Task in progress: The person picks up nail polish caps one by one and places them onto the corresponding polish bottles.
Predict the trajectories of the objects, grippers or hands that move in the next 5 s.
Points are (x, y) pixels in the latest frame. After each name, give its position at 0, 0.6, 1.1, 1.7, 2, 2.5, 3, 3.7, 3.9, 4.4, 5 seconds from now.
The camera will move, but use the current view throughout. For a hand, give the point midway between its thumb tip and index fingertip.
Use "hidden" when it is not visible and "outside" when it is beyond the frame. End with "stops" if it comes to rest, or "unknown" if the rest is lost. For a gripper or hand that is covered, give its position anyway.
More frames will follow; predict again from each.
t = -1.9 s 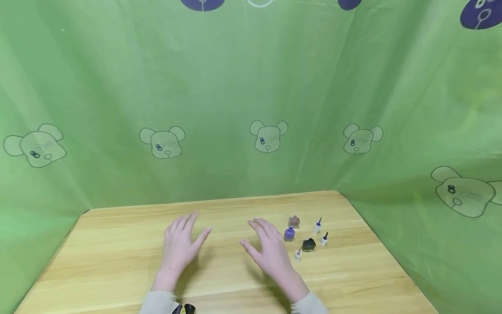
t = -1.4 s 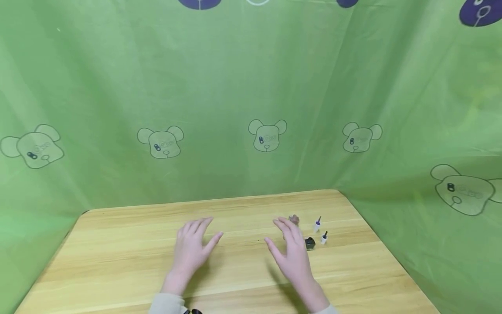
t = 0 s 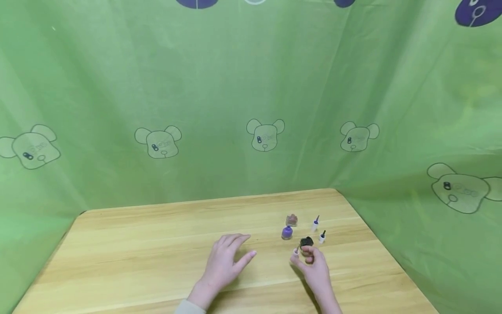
dusty pink nail polish bottle: (292, 221) (292, 221) (292, 221) (292, 221) (292, 221) (292, 219) (289, 219) (273, 221) (267, 223) (253, 226) (237, 235)
white cap with pink brush: (295, 253) (296, 252) (296, 252) (296, 253) (297, 253) (297, 254) (297, 254) (286, 250) (281, 250) (269, 245) (260, 239)
left hand: (264, 241) (275, 229) (284, 215) (293, 212) (297, 214) (305, 218) (303, 219) (286, 219) (280, 220) (266, 223) (251, 233)
right hand: (308, 250) (308, 252) (308, 252) (307, 252) (306, 253) (307, 254) (307, 254) (295, 252) (291, 250) (280, 246) (271, 240)

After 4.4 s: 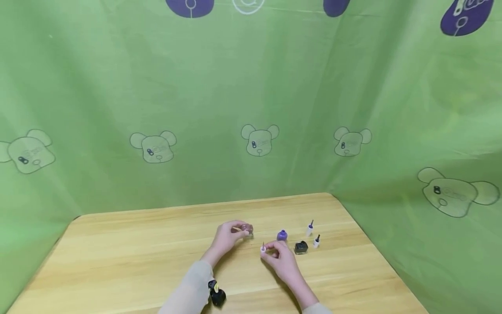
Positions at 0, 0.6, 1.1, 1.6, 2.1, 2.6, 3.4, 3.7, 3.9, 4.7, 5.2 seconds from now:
dusty pink nail polish bottle: (247, 230) (232, 239) (226, 240) (229, 241) (234, 242) (236, 243) (239, 246) (241, 247) (240, 248) (243, 248) (245, 250)
white cap with pink brush: (263, 249) (254, 243) (255, 238) (257, 237) (260, 235) (257, 237) (255, 240) (254, 242) stops
left hand: (261, 227) (245, 237) (240, 238) (243, 239) (249, 240) (252, 241) (256, 244) stops
right hand: (274, 250) (266, 244) (266, 237) (267, 235) (268, 235) (267, 238) (265, 241) (264, 242) (262, 244) (262, 237) (262, 240)

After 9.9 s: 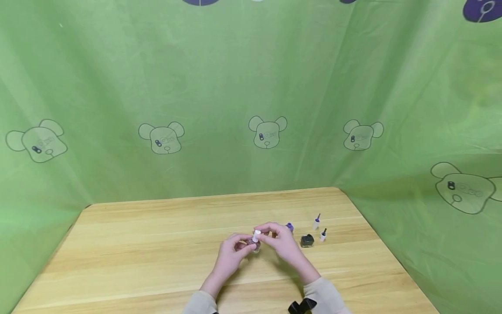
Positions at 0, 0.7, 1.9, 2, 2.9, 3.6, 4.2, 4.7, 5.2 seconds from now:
dusty pink nail polish bottle: (253, 244) (253, 244) (251, 242) (250, 241) (213, 225) (175, 226) (160, 228) stops
white cap with pink brush: (256, 235) (259, 234) (258, 234) (257, 234) (216, 218) (176, 218) (160, 221) stops
left hand: (267, 241) (267, 242) (266, 240) (265, 239) (228, 222) (190, 222) (175, 223) stops
right hand: (268, 231) (270, 232) (265, 233) (265, 233) (278, 219) (300, 210) (323, 204) (335, 206) (344, 214)

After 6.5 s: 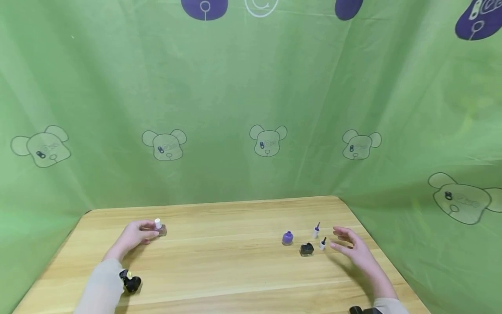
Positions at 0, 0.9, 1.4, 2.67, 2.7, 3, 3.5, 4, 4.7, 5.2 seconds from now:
left hand: (172, 229) (168, 230) (178, 233) (244, 244) (246, 244) (259, 245) (284, 248) (304, 252) (316, 251) (319, 249)
right hand: (343, 233) (338, 240) (335, 242) (335, 244) (335, 243) (338, 243) stops

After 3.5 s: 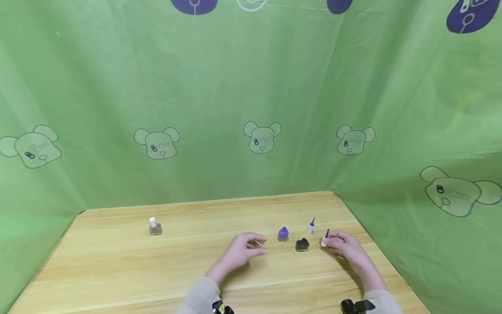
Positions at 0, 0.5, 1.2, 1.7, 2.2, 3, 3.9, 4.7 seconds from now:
black nail polish bottle: (302, 245) (302, 245) (302, 245) (303, 245) (303, 248) (291, 252) (263, 251) (243, 248)
white cap with black brush: (325, 241) (326, 242) (326, 241) (324, 242) (324, 242) (318, 243) (296, 247) (269, 247)
left hand: (279, 244) (299, 248) (311, 246) (314, 245) (314, 247) (303, 252) (274, 250) (254, 247)
right hand: (335, 238) (337, 238) (336, 238) (335, 239) (333, 239) (328, 240) (306, 245) (280, 245)

